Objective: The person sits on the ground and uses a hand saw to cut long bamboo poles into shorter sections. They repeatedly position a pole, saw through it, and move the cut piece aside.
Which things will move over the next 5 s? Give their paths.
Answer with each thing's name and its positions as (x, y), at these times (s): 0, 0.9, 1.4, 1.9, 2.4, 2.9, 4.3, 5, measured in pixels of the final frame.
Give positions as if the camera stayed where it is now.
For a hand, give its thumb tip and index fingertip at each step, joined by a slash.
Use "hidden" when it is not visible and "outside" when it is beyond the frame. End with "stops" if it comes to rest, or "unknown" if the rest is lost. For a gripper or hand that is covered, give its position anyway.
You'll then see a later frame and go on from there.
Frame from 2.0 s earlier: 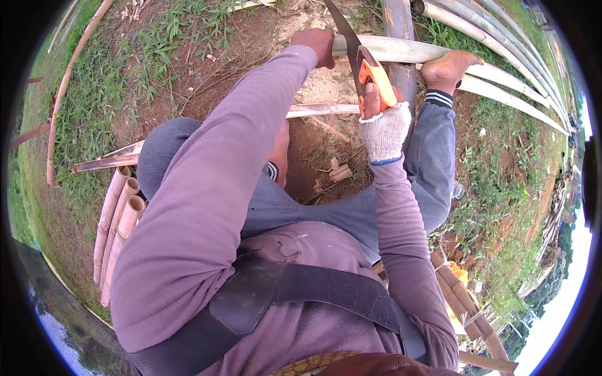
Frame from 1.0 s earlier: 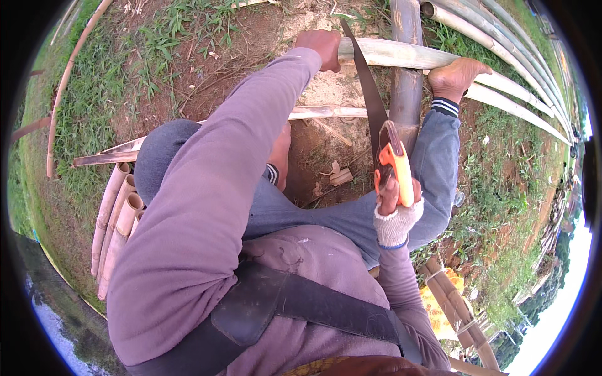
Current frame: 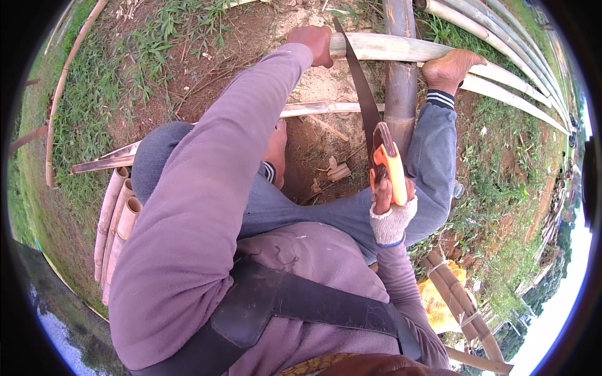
hand saw with orange handle: (375, 124) (360, 48) (363, 72) (368, 110) (373, 133) (369, 129) (355, 51) (356, 70)
right hand: (381, 183)/(382, 179) (368, 67)/(375, 70) (370, 103)/(376, 106) (374, 153)/(382, 152) (381, 189)/(386, 189) (378, 170)/(384, 169) (363, 78)/(367, 85) (363, 99)/(369, 102)

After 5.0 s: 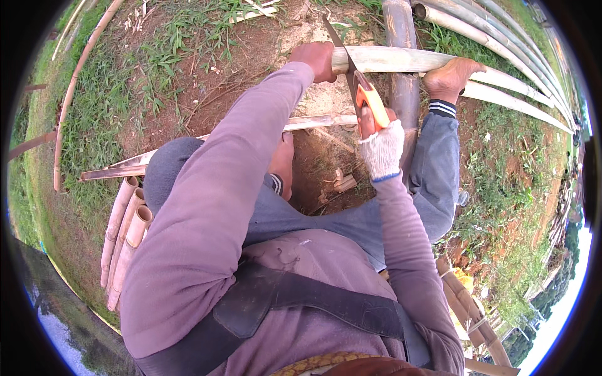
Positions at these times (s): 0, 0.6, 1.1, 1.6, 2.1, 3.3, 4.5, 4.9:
hand saw with orange handle: (357, 83) (358, 91) (347, 63) (344, 73) (316, 99) stops
long thick bamboo pole: (423, 61) (421, 59) (419, 60) (416, 61) (447, 74) (436, 67) (340, 58) (311, 80)
short bamboo piece: hidden hidden hidden (319, 57) (401, 99) hidden hidden hidden
left hand: (333, 76)/(325, 56) (330, 78)/(321, 58) (329, 80)/(319, 56) (320, 75)/(305, 49) (407, 73)/(406, 72) (375, 41)/(370, 24) (113, 163)/(103, 135) (120, 142)/(100, 130)
right hand: (365, 111)/(371, 114) (363, 126)/(371, 125) (355, 96)/(364, 97) (344, 107)/(356, 104) (380, 106)/(395, 95) (447, 257)/(463, 251) (403, 101)/(403, 100) (343, 85)/(345, 88)

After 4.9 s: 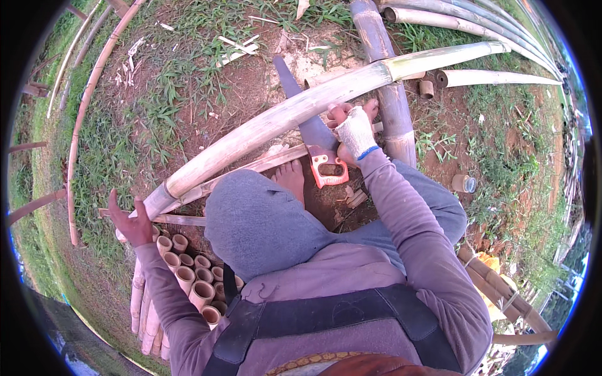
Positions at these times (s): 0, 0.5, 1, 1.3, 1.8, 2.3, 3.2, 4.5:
long thick bamboo pole: (301, 107) (274, 121) (242, 113) (250, 108) (284, 90) stops
thin split bamboo stick: (259, 165) (259, 165) (259, 165) (259, 165) (201, 189) (202, 174) (269, 169) (272, 114)
left hand: (135, 198)/(114, 189) (239, 159)/(233, 124) (202, 150)/(185, 128) (205, 200)/(189, 197) (240, 171)/(236, 161) (193, 185)/(192, 177) (203, 207)/(200, 205) (179, 187)/(191, 177)
right hand: (332, 107)/(334, 109) (368, 94)/(356, 62) (332, 91)/(315, 63) (333, 93)/(316, 65) (391, 144)/(401, 128) (355, 168)/(355, 148) (331, 164)/(330, 141) (487, 82)/(485, 66)

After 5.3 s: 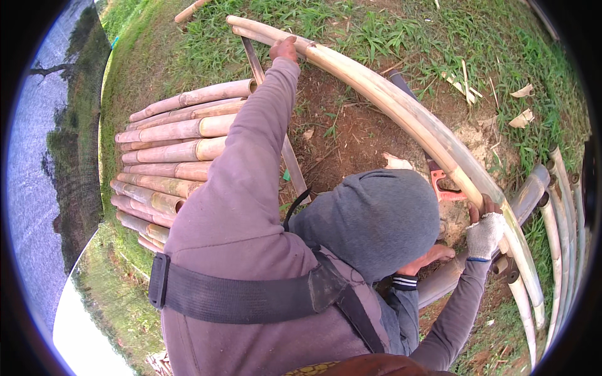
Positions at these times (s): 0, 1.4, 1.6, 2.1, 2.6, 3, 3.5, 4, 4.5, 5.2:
hand saw with orange handle: (435, 171) (435, 171) (435, 171) (437, 184) (451, 299) (493, 318) (491, 295) (494, 280) (496, 275) (516, 257)
long thick bamboo pole: (433, 122) (465, 172) (471, 173) (472, 174) (477, 181) (477, 179) (476, 180) (476, 180) (475, 181) (482, 182)
thin split bamboo stick: (414, 127) (520, 214) (517, 225) (509, 229) (512, 237) (511, 233) (511, 233) (512, 232) (511, 233) (485, 235)
left hand: (292, 35)/(284, 39) (441, 154)/(453, 143) (441, 147)/(453, 138) (438, 139)/(449, 130) (440, 139)/(448, 128) (439, 137)/(447, 127) (438, 138)/(447, 127) (439, 139)/(448, 129) (436, 140)/(448, 131) (448, 165)/(470, 146)
right hand: (474, 207)/(485, 195) (449, 194)/(462, 186) (427, 204)/(437, 194) (417, 213)/(422, 206) (426, 312)/(434, 313) (447, 332)/(452, 330) (451, 299)/(454, 299) (458, 284)/(459, 287) (458, 282)/(461, 284) (485, 268)/(495, 266)

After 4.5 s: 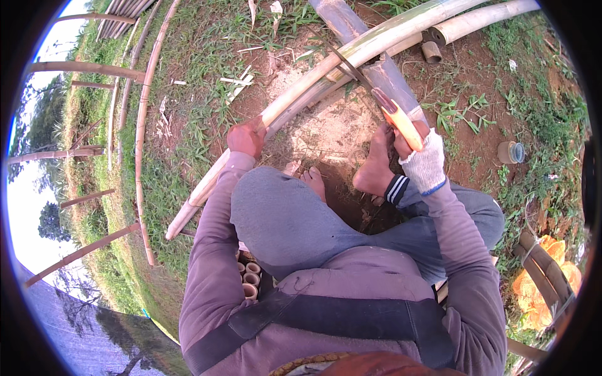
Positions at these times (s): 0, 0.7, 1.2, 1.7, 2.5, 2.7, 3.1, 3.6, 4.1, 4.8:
hand saw with orange handle: (373, 91) (335, 68) (342, 93) (373, 137) (325, 61) (369, 119) (351, 72) (337, 59) (400, 127) (364, 84)
long thick bamboo pole: (318, 86) (314, 83) (312, 88) (311, 87) (318, 82) (317, 82) (333, 73) (328, 73) (337, 71) (336, 73)
thin split bamboo stick: (310, 79) (283, 160) stops
left hand: (265, 131)/(260, 117) (291, 121)/(275, 95) (295, 121)/(282, 101) (294, 121)/(282, 101) (296, 120)/(282, 99) (292, 122)/(277, 102) (293, 123)/(278, 99) (290, 121)/(276, 99) (291, 124)/(277, 101) (294, 123)/(280, 100)
right hand: (397, 136)/(403, 131) (375, 102)/(383, 82) (401, 134)/(408, 116) (419, 183)/(425, 159) (374, 96)/(380, 80) (409, 170)/(419, 147) (362, 97)/(374, 84) (354, 90)/(370, 82) (405, 173)/(417, 163) (387, 128)/(397, 123)

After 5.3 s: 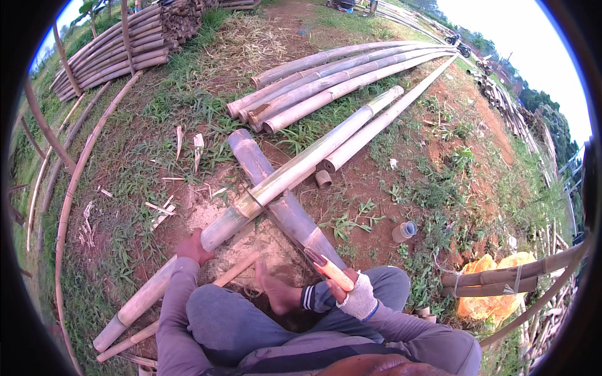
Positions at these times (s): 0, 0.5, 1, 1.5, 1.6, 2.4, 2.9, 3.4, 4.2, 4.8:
hand saw with orange handle: (301, 248) (298, 247) (285, 235) (268, 212) (289, 238) (264, 209) stops
right hand: (321, 279)/(323, 270) (319, 278)/(324, 270) (306, 265)/(312, 259) (285, 240)/(293, 235) (312, 269)/(315, 262) (276, 234)/(284, 231) (280, 239)/(287, 233) stops

